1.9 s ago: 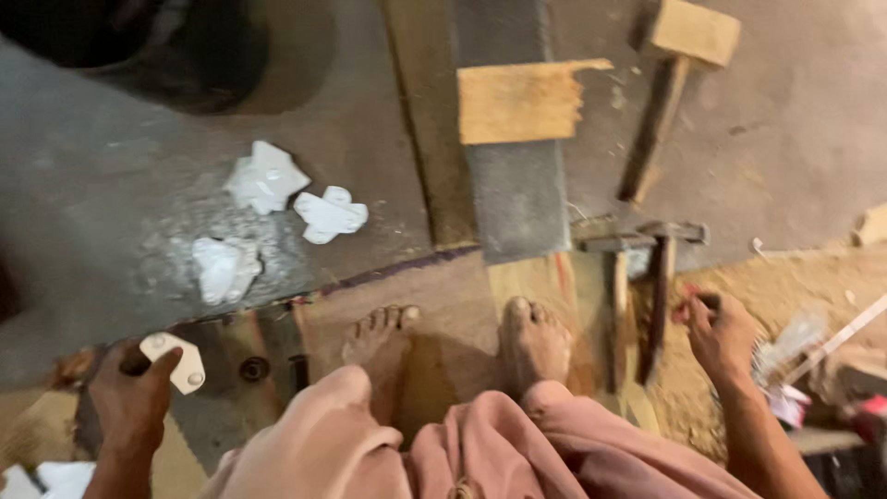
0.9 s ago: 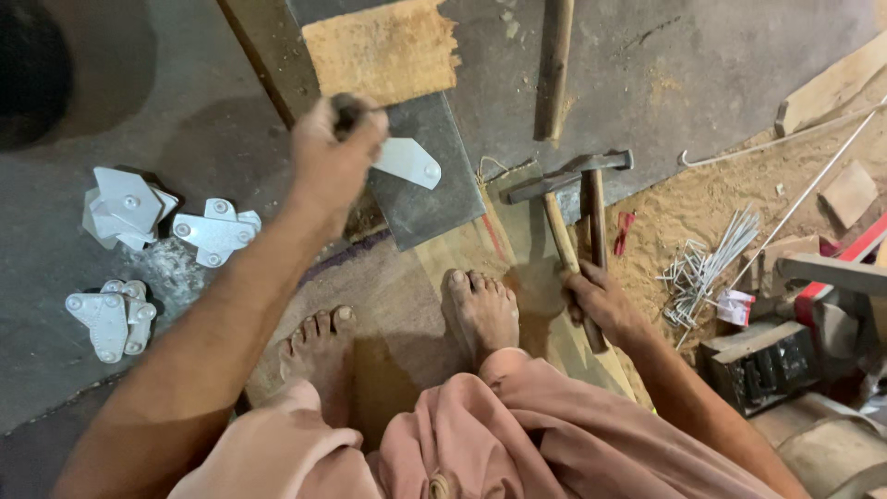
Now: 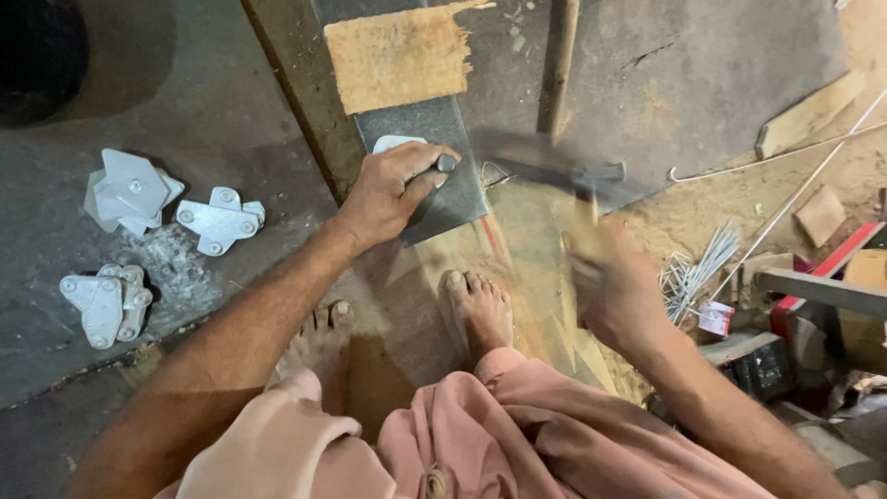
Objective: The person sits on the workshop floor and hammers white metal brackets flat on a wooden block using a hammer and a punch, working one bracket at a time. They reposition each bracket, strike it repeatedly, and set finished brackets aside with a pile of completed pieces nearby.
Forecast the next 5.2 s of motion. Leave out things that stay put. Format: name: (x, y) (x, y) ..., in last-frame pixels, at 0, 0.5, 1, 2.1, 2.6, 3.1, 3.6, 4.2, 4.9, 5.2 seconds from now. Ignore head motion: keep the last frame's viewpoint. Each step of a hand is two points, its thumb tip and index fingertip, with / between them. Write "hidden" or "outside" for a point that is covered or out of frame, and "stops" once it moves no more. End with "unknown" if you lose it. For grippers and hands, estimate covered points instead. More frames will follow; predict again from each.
white metal bracket: (405, 148) (405, 148) (405, 148) (467, 138) (553, 167) outside outside (434, 220) (444, 235) (449, 227)
steel punch: (443, 164) (357, 106) (377, 123) hidden hidden outside outside (388, 221) (429, 152) (434, 165)
steel hammer with light wooden handle: (579, 205) (522, 217) (729, 150) (515, 200) stops
splintered plywood piece: (398, 58) (398, 58) (398, 58) (398, 58) (431, 97) (483, 236) stops
left hand: (440, 177)/(449, 152) (368, 119)/(373, 107) (379, 140)/(380, 119) (428, 145)/(442, 129) (423, 143)/(392, 100) outside outside/(558, 467) (409, 233)/(403, 202) (442, 169)/(441, 138) (451, 186)/(451, 158)
right hand: (573, 251)/(593, 254) (542, 267)/(561, 269) (569, 203)/(572, 208) (492, 133)/(483, 148) (589, 161)/(574, 180) outside outside/(755, 439) (431, 196)/(435, 172) (459, 195)/(477, 165) (552, 210)/(575, 207)

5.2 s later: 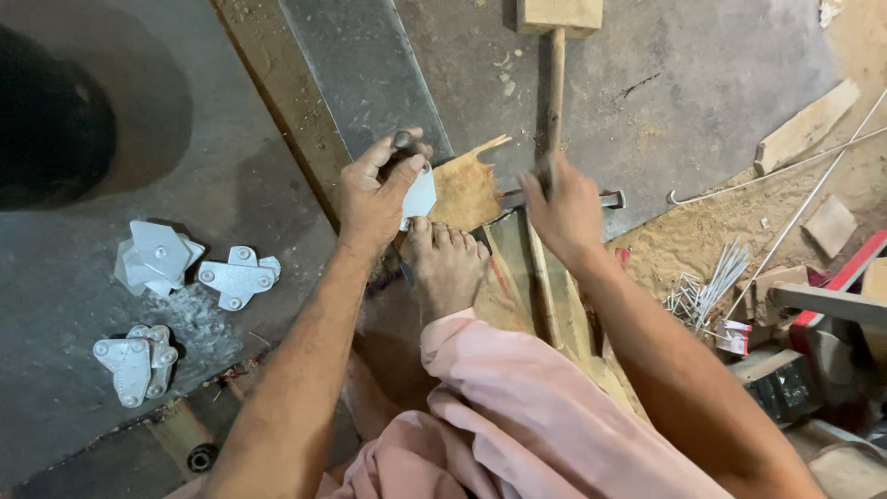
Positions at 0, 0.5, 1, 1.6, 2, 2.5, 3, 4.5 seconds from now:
steel punch: (405, 144) (422, 151) (426, 155) (426, 159) (426, 160) (424, 167) (427, 162) (429, 174)
steel hammer with light wooden handle: (538, 256) (584, 231) (575, 160) (544, 163) (530, 179) (483, 173) (544, 148) (778, 266)
left hand: (420, 161)/(418, 138) (422, 164)/(429, 145) (425, 167)/(431, 147) (423, 170)/(427, 152) (425, 170)/(428, 151) (428, 176)/(430, 154) (427, 175)/(431, 153) (426, 186)/(431, 169)
right hand: (507, 176)/(528, 174) (577, 273)/(588, 270) (586, 230)/(597, 236) (543, 221)/(563, 208) (531, 225)/(550, 217) (527, 228)/(548, 223) (566, 229)/(576, 238) (644, 256)/(632, 237)

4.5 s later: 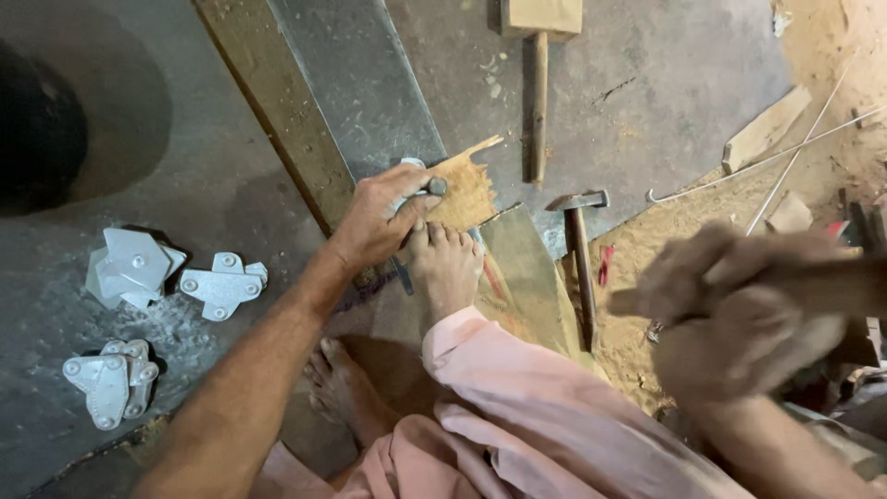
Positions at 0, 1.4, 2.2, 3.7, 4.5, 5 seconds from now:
steel punch: (435, 187) (366, 132) (419, 174) (419, 186) stops
steel hammer with light wooden handle: (818, 284) (544, 248) (598, 164) (489, 199) (687, 210) (521, 212)
left hand: (433, 200)/(437, 182) (385, 139)/(386, 127) (421, 183)/(424, 165) (420, 195)/(426, 170) (420, 197)/(425, 177) (418, 204)/(426, 180)
right hand: (670, 271)/(654, 252) (545, 274)/(558, 294) (587, 237)/(601, 234) (531, 255)/(540, 245) (561, 261)/(563, 253) (546, 254)/(555, 261)

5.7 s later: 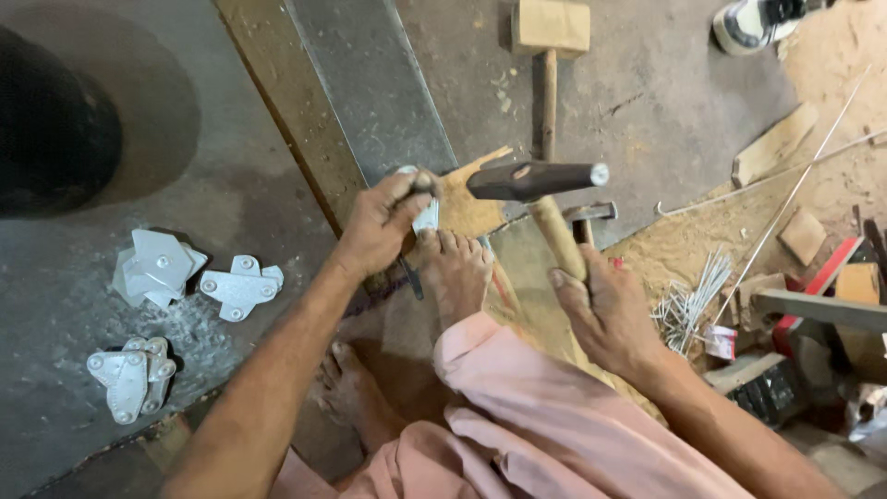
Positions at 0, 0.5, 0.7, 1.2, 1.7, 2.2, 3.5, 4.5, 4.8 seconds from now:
white metal bracket: (423, 205) (423, 205) (423, 205) (423, 205) (423, 205) (373, 177) (207, 157) stops
white metal bracket: (238, 288) (238, 288) (238, 288) (238, 288) (238, 288) (238, 288) (250, 278) (427, 175) (410, 182)
steel punch: (423, 183) (436, 202) (436, 208) (419, 183) (388, 173) (333, 169) hidden (364, 198) (359, 208)
steel hammer with light wooden handle: (550, 218) (525, 223) (549, 221) (581, 198) (571, 205) (723, 165) (554, 218) stops
left hand: (427, 201)/(431, 186) (428, 214)/(436, 195) (431, 220)/(438, 201) (419, 194)/(423, 176) (417, 186)/(412, 175) (353, 164)/(346, 155) (238, 295)/(229, 269) (397, 194)/(394, 169) (380, 196)/(384, 178)
right hand: (561, 279)/(576, 283) (539, 273)/(555, 276) (552, 273)/(559, 273) (587, 266)/(592, 281) (560, 257)/(562, 275) (659, 186)/(628, 226) (570, 228)/(590, 226) (421, 137)/(417, 133) (423, 156)/(419, 148)

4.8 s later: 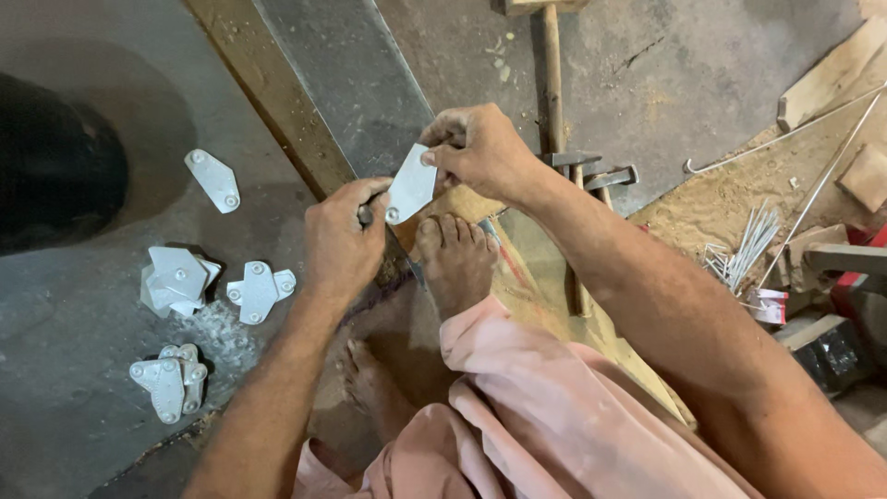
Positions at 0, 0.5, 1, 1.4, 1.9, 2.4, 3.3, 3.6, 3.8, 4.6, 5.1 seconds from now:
steel punch: (364, 215) (376, 215) (339, 125) (395, 142) (418, 143) (431, 149) (431, 156) (430, 156) (430, 167) (435, 164) (438, 168)
steel hammer with light wooden handle: (577, 201) (577, 201) (577, 201) (577, 201) (594, 179) (582, 122) (596, 138) (783, 80) (490, 174) (851, 167) (815, 175)
left hand: (385, 200)/(387, 181) (399, 212)/(389, 204) (369, 127)/(365, 120) (413, 152)/(414, 134) (427, 156)/(430, 134) (435, 161)/(431, 139) (432, 166)/(433, 146) (433, 168)/(433, 149) (435, 174)/(434, 150) (435, 177)/(435, 155) (438, 183)/(439, 160)
right hand: (425, 153)/(420, 143) (428, 162)/(425, 145) (421, 161)/(431, 139) (485, 142)/(499, 132) (595, 226)/(605, 211) (558, 202)/(584, 193) (567, 202)/(580, 204) (628, 218)/(626, 204) (546, 227)/(567, 219) (635, 235)/(631, 219) (592, 242)/(606, 232)

